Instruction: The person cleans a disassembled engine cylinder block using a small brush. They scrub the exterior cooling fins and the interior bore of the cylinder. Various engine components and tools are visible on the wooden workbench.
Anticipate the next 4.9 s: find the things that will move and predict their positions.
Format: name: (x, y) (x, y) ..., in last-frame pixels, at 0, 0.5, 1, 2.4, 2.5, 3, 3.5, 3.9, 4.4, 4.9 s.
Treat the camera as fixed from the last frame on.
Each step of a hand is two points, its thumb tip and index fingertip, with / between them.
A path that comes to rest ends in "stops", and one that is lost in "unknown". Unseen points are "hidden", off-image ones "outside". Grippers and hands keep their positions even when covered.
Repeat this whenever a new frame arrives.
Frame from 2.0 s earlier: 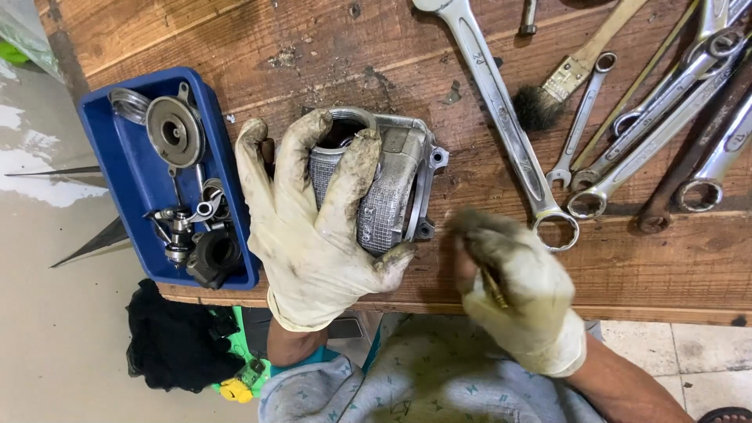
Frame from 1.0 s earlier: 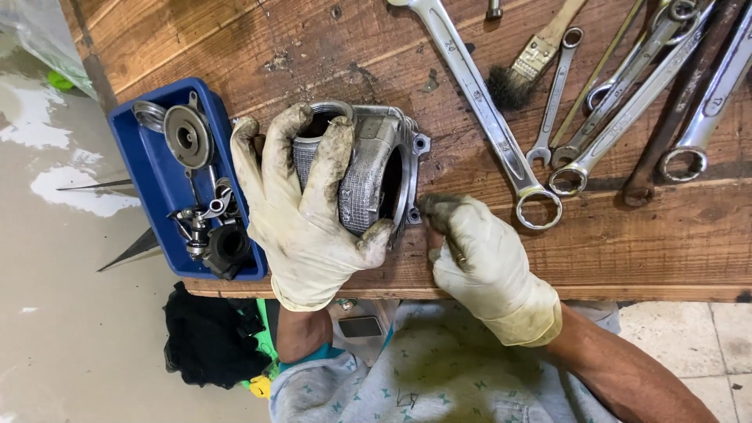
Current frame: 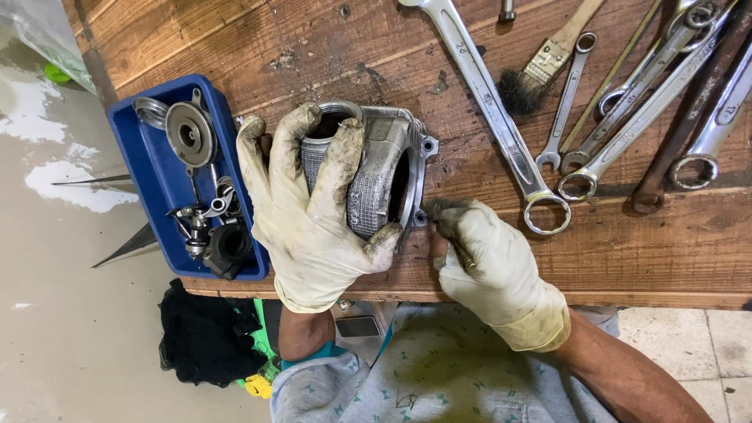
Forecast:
finned metal engine cylinder head: (362, 174) (361, 173) (360, 175) (359, 177) (358, 177) (359, 178) (359, 180) (358, 182) (356, 187) (354, 190)
thin brass-colored scraping tool: (459, 248) (458, 243) (460, 244) (461, 242) (462, 243) (462, 240) (459, 241) (459, 242) (461, 236) (605, 116)
left hand: (403, 215)/(351, 129) (398, 216)/(347, 130) (399, 220)/(349, 128) (406, 220)/(348, 130) (403, 222)/(351, 129) (395, 222)/(349, 129) (398, 221)/(348, 131) (396, 225)/(346, 133) (401, 220)/(346, 135) (394, 221)/(349, 145)
right hand: (442, 230)/(438, 213) (444, 230)/(436, 209) (443, 233)/(438, 211) (446, 232)/(442, 208) (443, 227)/(446, 214) (440, 226)/(442, 211) (446, 230)/(436, 206) (445, 228)/(439, 209) (461, 246)/(453, 193) (623, 164)/(654, 101)

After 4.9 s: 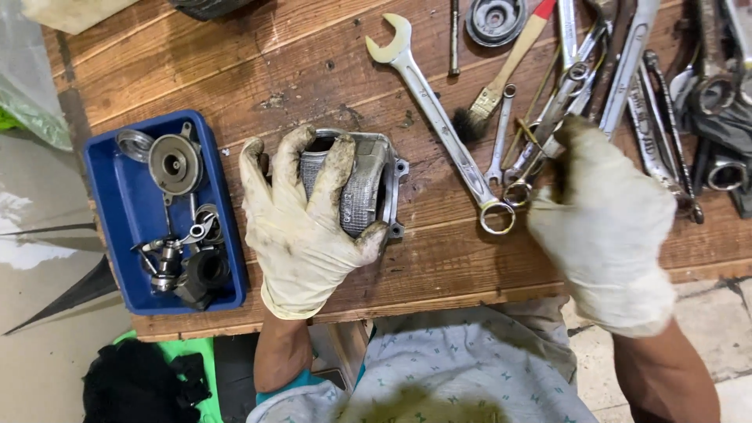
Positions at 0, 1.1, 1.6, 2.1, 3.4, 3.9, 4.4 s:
small wooden brush with red tip: (503, 76) (430, 225) (431, 276) (438, 261) (459, 175) (451, 175) (459, 147)
thin brass-colored scraping tool: (531, 137) (515, 134) stops
right hand: (548, 167)/(560, 120) (421, 234)/(426, 218) (422, 278)/(413, 255) (420, 254)/(427, 244) (450, 175)/(460, 164) (445, 179)/(446, 166) (443, 151)/(454, 131)

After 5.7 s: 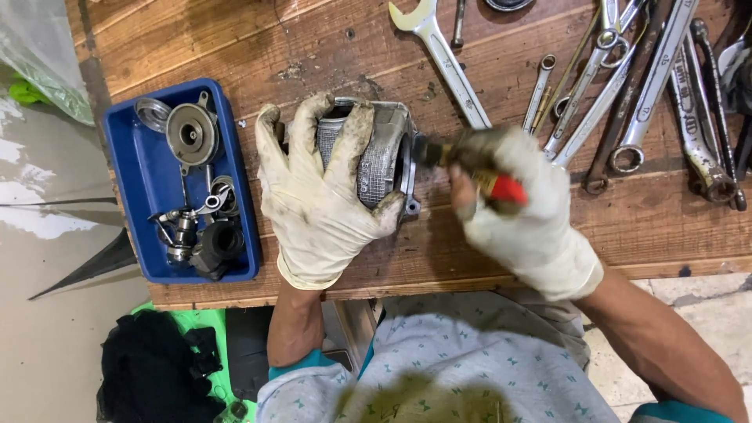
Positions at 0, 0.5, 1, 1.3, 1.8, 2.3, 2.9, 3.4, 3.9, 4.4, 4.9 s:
finned metal engine cylinder head: (362, 159) (362, 158) (365, 157) (361, 160) (344, 167) (337, 170) (333, 151) (347, 152) (336, 158) (318, 164) (328, 158)
small wooden brush with red tip: (468, 168) (444, 219) (463, 264) (455, 267) (450, 251) (460, 230) (459, 189) (472, 204) stops
thin brass-colored scraping tool: (544, 106) (544, 106) (544, 106) (544, 106) (544, 106) (544, 106) (544, 106) (544, 106) (549, 105) (556, 104) (403, 178)
left hand: (404, 184)/(364, 107) (404, 183)/(366, 110) (403, 187)/(366, 109) (392, 182)/(361, 104) (342, 175)/(298, 100) (333, 178)/(287, 103) (304, 158)/(272, 99) (316, 164)/(267, 80) (297, 171)/(249, 67) (282, 167)/(254, 84) (298, 153)/(259, 86)
right hand: (466, 172)/(470, 160) (443, 223)/(432, 201) (463, 263)/(468, 246) (451, 268)/(451, 259) (446, 257)/(446, 245) (449, 234)/(488, 162) (490, 213)/(479, 197) (571, 86)/(572, 46) (572, 105)/(576, 97) (527, 131)/(547, 101) (381, 203)/(371, 152)

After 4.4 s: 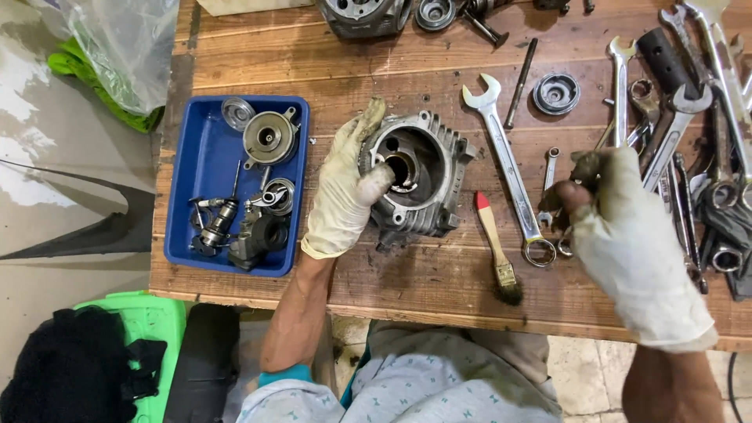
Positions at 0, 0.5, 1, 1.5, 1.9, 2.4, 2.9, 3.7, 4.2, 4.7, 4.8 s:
thin brass-colored scraping tool: (591, 176) (480, 200) (472, 219) (473, 220) (469, 224) (473, 223) (476, 227) (477, 233) stops
left hand: (394, 167)/(378, 106) (389, 166)/(378, 110) (391, 165)/(378, 107) (393, 166)/(379, 109) (390, 167)/(382, 109) (393, 157)/(384, 111) (402, 160)/(387, 113) (410, 163)/(394, 113) (408, 165)/(393, 114) (403, 162)/(391, 113) (401, 163)/(391, 111)
right hand: (570, 190)/(585, 173) (453, 217)/(465, 174) (434, 218)/(442, 204) (438, 218)/(450, 209) (440, 212)/(450, 207) (438, 205)/(449, 205) (453, 215)/(460, 209) (441, 223)/(454, 212) (446, 219)/(459, 205) (437, 222)/(452, 214) (435, 218)/(452, 210)

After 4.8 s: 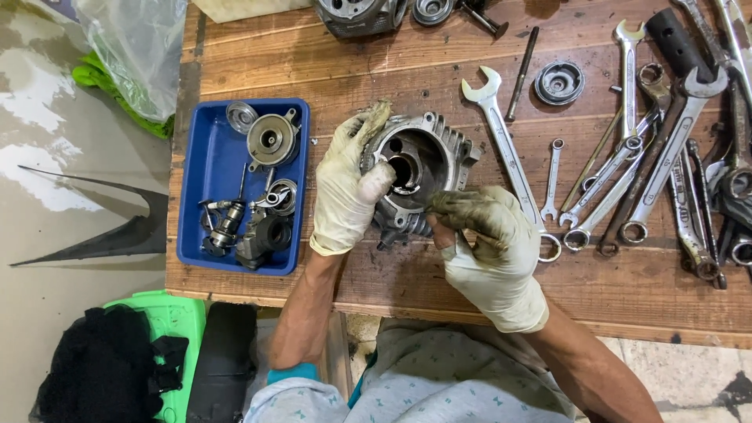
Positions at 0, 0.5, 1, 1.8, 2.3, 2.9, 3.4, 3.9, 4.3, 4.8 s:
thin brass-colored scraping tool: (468, 230) (464, 227) (464, 228) (465, 233) (471, 230) (473, 236) (472, 236) (473, 244) (474, 254) (472, 239)
right hand: (429, 215)/(445, 207) (414, 214)/(440, 205) (424, 216)/(441, 213) (419, 215)/(445, 203) (424, 213)/(441, 203) (424, 221)/(445, 202) (419, 219)/(440, 211) (433, 226)/(448, 220) (429, 243)/(443, 231) (422, 214)/(445, 213)

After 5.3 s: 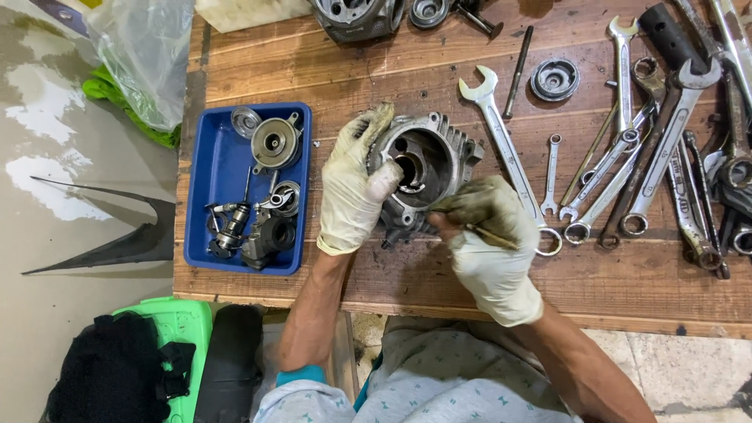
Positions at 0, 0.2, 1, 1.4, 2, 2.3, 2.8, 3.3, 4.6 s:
finned metal engine cylinder head: (421, 173) (419, 173) (368, 183) (367, 179) (366, 184) stops
thin brass-colored scraping tool: (476, 229) (518, 234) (476, 231) (439, 221) (423, 216) (425, 217) (433, 222) (416, 226) (426, 227)
left hand: (404, 160)/(387, 113) (399, 159)/(379, 113) (338, 195)/(309, 163) (347, 189)/(308, 168) (347, 196)/(313, 168) (343, 202)/(309, 172) (344, 203)/(312, 171) (344, 196)/(312, 166) (345, 205)/(312, 173)
right hand: (429, 208)/(451, 213) (475, 208)/(495, 204) (441, 213)/(452, 199) (405, 201)/(414, 193) (400, 201)/(389, 202) (396, 198)/(389, 200) (411, 218)/(401, 210) (403, 211)/(388, 211) (402, 212)/(396, 221)

